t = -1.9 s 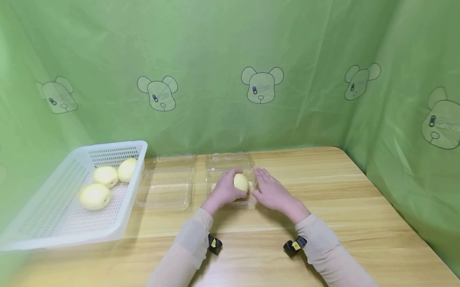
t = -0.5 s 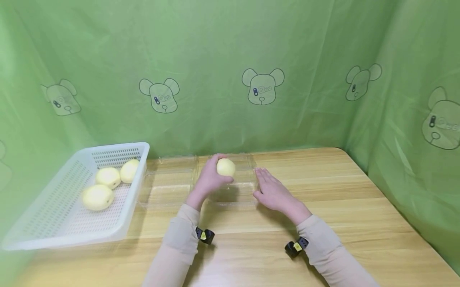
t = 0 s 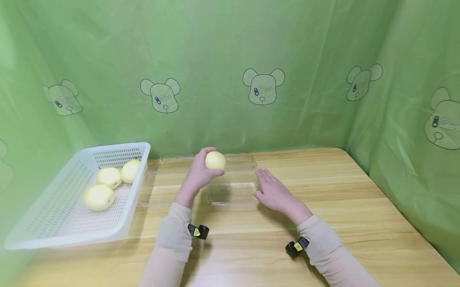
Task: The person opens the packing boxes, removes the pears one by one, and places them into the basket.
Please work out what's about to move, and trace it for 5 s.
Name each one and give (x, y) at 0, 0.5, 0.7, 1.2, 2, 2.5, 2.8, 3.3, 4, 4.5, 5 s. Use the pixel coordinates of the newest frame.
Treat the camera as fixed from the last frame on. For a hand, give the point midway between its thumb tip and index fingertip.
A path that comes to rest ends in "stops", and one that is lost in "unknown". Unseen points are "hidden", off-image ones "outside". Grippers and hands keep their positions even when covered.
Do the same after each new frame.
pale yellow pear: (215, 162) (204, 158) (198, 156) (188, 154) (169, 149) (159, 145) (150, 141) (137, 138) (123, 144) (119, 151) (122, 158)
left hand: (231, 161) (220, 156) (215, 154) (203, 152) (185, 146) (175, 143) (165, 139) (153, 135) (141, 140) (136, 148) (139, 155)

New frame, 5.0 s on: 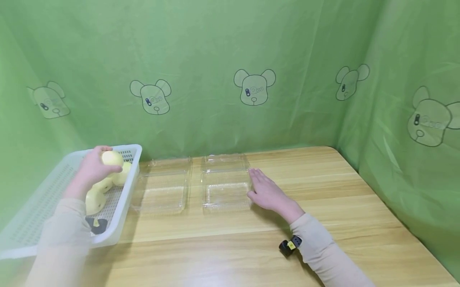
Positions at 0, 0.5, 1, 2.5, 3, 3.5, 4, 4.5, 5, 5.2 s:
pale yellow pear: (112, 161) (116, 170) (114, 178) (113, 190) stops
left hand: (130, 158) (134, 167) (136, 174) (136, 186) (137, 187) (135, 186) (132, 183) (130, 181) (128, 179) (127, 176)

